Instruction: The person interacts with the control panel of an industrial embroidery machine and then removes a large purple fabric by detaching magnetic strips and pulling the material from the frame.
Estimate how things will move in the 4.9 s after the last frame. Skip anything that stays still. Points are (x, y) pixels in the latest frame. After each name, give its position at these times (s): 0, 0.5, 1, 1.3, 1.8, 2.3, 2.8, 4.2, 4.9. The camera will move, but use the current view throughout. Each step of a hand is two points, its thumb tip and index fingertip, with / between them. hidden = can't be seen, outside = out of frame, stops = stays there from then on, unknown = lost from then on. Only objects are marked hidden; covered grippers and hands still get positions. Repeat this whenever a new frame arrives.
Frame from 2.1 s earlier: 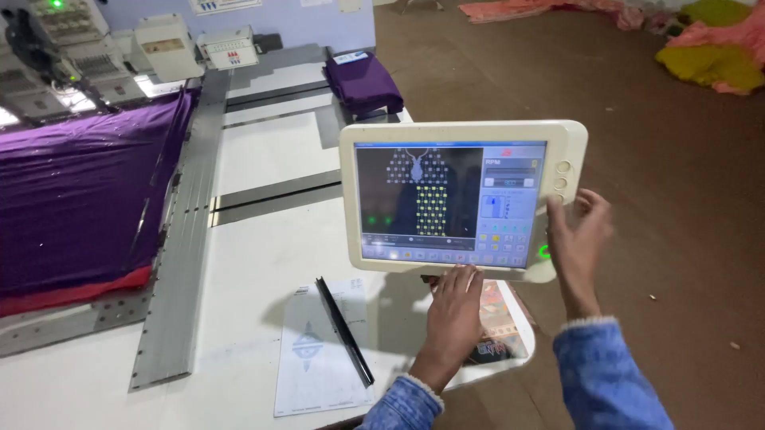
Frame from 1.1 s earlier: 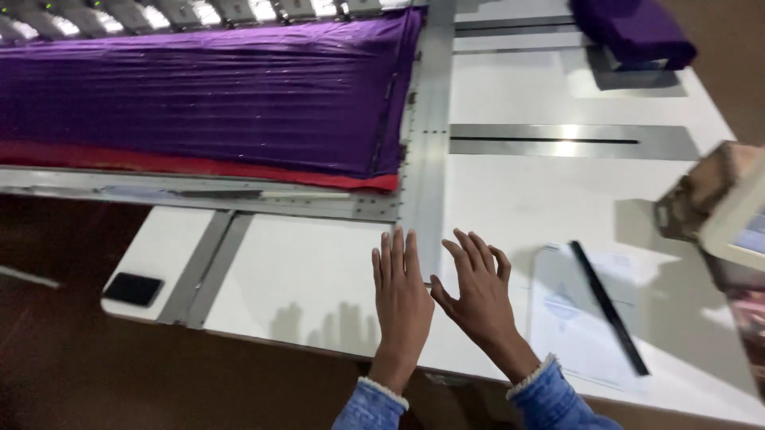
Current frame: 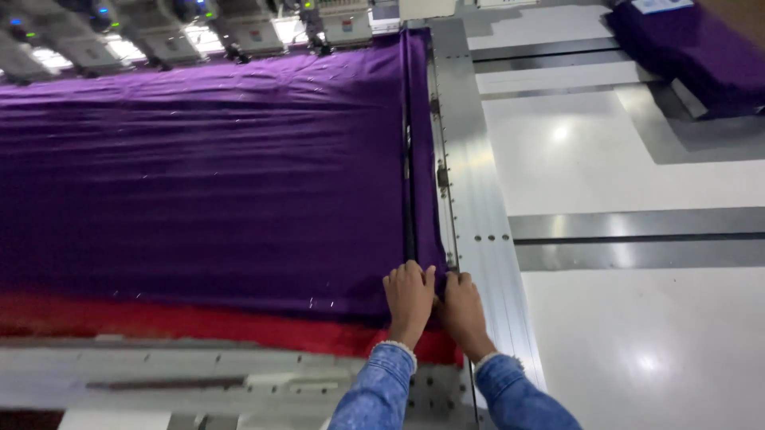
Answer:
black magnetic strip: (411, 272) (388, 210) (391, 215) (400, 213) (410, 268) (410, 268) (410, 268) (375, 180) (364, 319)
black magnetic strip: (408, 167) (408, 167) (408, 167) (408, 167) (408, 167) (402, 118) (403, 119) (367, 167) (353, 305)
left hand: (435, 266)/(420, 278) (395, 195)/(394, 207) (400, 190)/(398, 204) (406, 184)/(396, 196) (410, 169)/(407, 189) (412, 118)/(404, 125) (408, 117)/(408, 125) (371, 175)/(368, 185) (367, 359)/(345, 342)
right hand: (434, 297)/(447, 276) (401, 218)/(414, 213) (396, 216)/(402, 225) (408, 217)/(413, 221) (405, 193)/(416, 199) (405, 133)/(413, 138) (408, 126)/(412, 134) (403, 153)/(406, 152) (339, 306)/(343, 319)

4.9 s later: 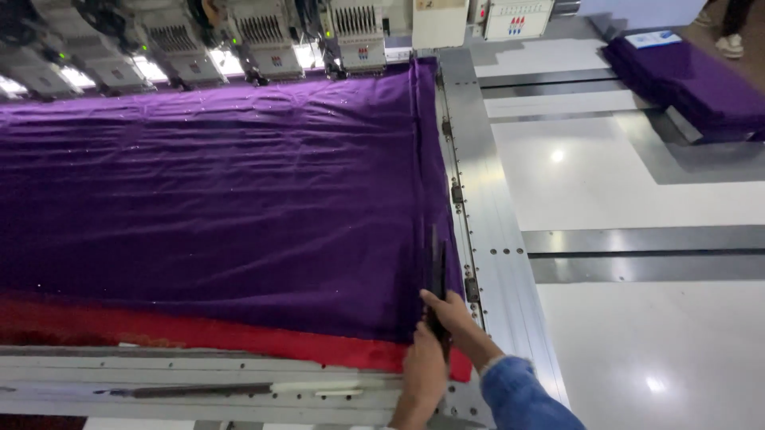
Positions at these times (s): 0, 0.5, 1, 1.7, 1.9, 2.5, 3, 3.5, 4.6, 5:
large purple fabric with red border: (233, 209) (233, 209) (233, 209) outside outside outside outside outside outside outside
black magnetic strip: (443, 305) outside outside hidden hidden hidden hidden hidden hidden hidden
black magnetic strip: (433, 293) outside outside hidden hidden hidden hidden hidden hidden hidden
left hand: (448, 340)/(424, 327) outside outside (23, 375)/(26, 369) outside outside outside outside outside outside
right hand: (422, 292)/(427, 304) outside outside outside/(1, 365) outside outside outside outside outside outside/(0, 94)

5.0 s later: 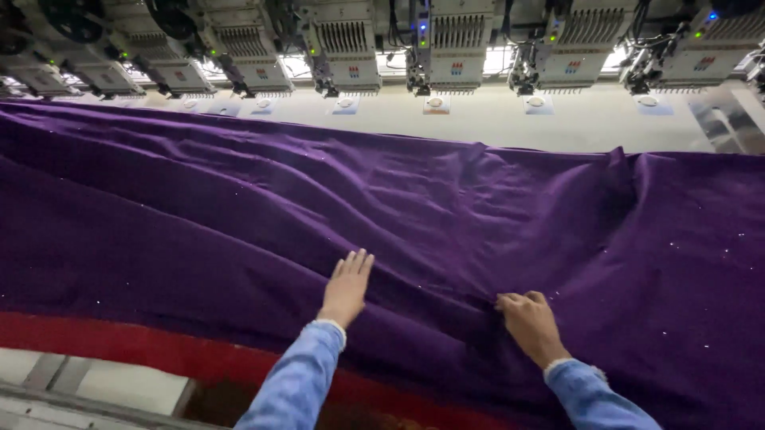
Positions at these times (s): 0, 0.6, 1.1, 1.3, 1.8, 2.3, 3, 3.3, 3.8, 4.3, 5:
large purple fabric with red border: (382, 257) (409, 228) (388, 231) (369, 218) (337, 209) (318, 200) (320, 210) (313, 216) (296, 208) (276, 207) (245, 194)
left hand: (355, 290)/(371, 256) (445, 275)/(441, 279) (363, 233)/(368, 230) (363, 235)/(366, 237) (340, 196)/(334, 180) (358, 185)/(363, 185) (313, 216)/(312, 209) (313, 231)/(307, 216) (310, 225)/(306, 213) (288, 223)/(290, 209) (265, 223)/(272, 207)
right hand: (505, 309)/(495, 304) (477, 270)/(466, 246) (466, 262)/(467, 261) (391, 248)/(397, 225) (375, 259)/(369, 259) (363, 173)/(363, 174) (321, 230)/(331, 216) (317, 247)/(324, 229) (323, 243)/(331, 226) (341, 247)/(344, 231) (286, 220)/(297, 209)

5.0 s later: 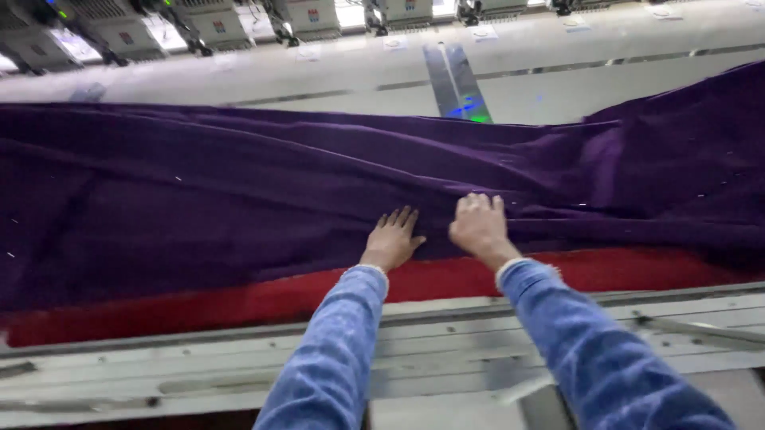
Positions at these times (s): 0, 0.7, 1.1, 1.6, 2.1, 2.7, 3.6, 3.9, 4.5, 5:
large purple fabric with red border: (382, 203) (259, 212) (188, 218) (163, 244) (159, 250) (305, 213) (242, 229) (183, 234) (139, 236) (140, 259)
left hand: (424, 238)/(417, 213) (279, 252)/(286, 250) (233, 225)/(241, 224) (152, 239)/(159, 241) (173, 266)/(183, 246) (347, 262)/(350, 237) (262, 271)/(276, 255) (240, 282)/(241, 280) (146, 253)/(152, 247) (205, 249)/(216, 234)
right hand: (463, 223)/(464, 203) (359, 253)/(370, 241) (264, 227)/(280, 198) (273, 256)/(276, 249) (187, 273)/(198, 254) (382, 252)/(386, 235) (354, 257)/(366, 237) (281, 266)/(286, 257) (317, 304)/(325, 281) (225, 258)/(234, 211)

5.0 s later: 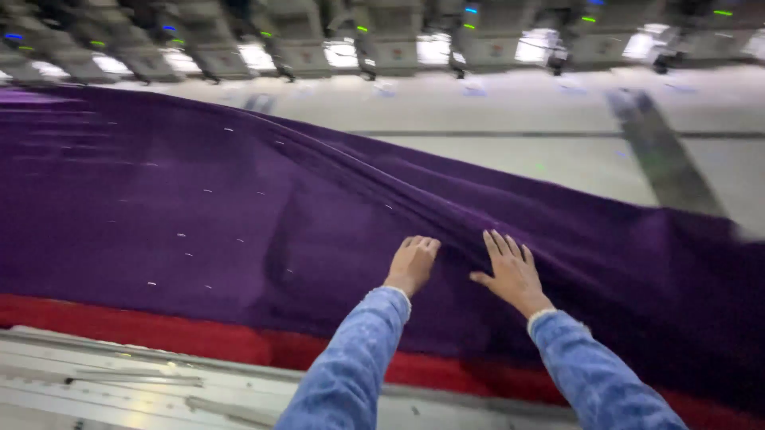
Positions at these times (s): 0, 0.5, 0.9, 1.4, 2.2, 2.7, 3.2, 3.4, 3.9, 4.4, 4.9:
large purple fabric with red border: (371, 251) (456, 254) (393, 230) (345, 239) (290, 213) (278, 214) (228, 206) (182, 196) (103, 194) (34, 172) (10, 183)
left hand: (427, 256)/(438, 243) (477, 262)/(477, 260) (429, 251)/(446, 238) (339, 277)/(339, 275) (301, 264)/(312, 243) (303, 261)/(307, 239) (294, 262)/(304, 258) (236, 280)/(259, 270) (99, 217)/(116, 207) (74, 214)/(82, 207) (46, 206)/(47, 198)
right hand: (473, 276)/(487, 233) (610, 314)/(603, 302) (455, 245)/(462, 223) (420, 275)/(419, 252) (394, 297)/(397, 262) (407, 303)/(413, 274) (327, 260)/(334, 234) (275, 261)/(287, 248) (243, 275)/(262, 271) (116, 185)/(132, 158) (80, 198)/(93, 202)

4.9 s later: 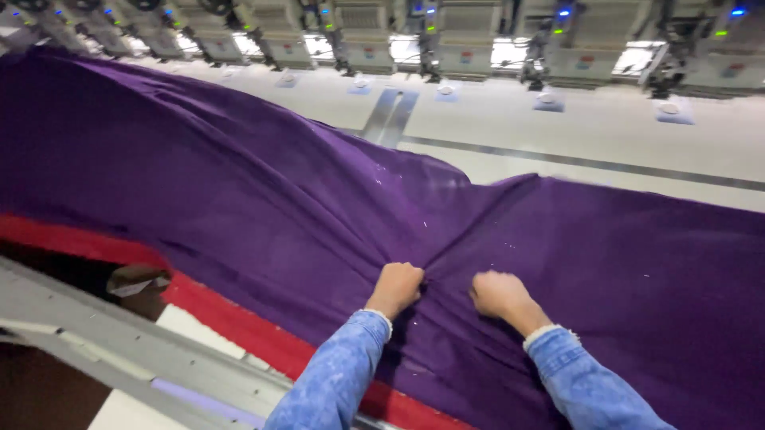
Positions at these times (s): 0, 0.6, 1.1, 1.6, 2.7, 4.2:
large purple fabric with red border: (382, 263) (331, 262) (282, 242) (226, 205) (198, 184) (178, 112)
left hand: (418, 292)/(415, 282) (310, 293)/(326, 273) (329, 301)/(337, 275) (314, 301)/(318, 280) (239, 165)/(244, 155) (250, 142)/(257, 140)
right hand: (474, 292)/(479, 294) (353, 330)/(369, 310) (348, 316)/(385, 308) (406, 312)/(433, 301) (262, 223)/(277, 229) (312, 63)/(307, 56)

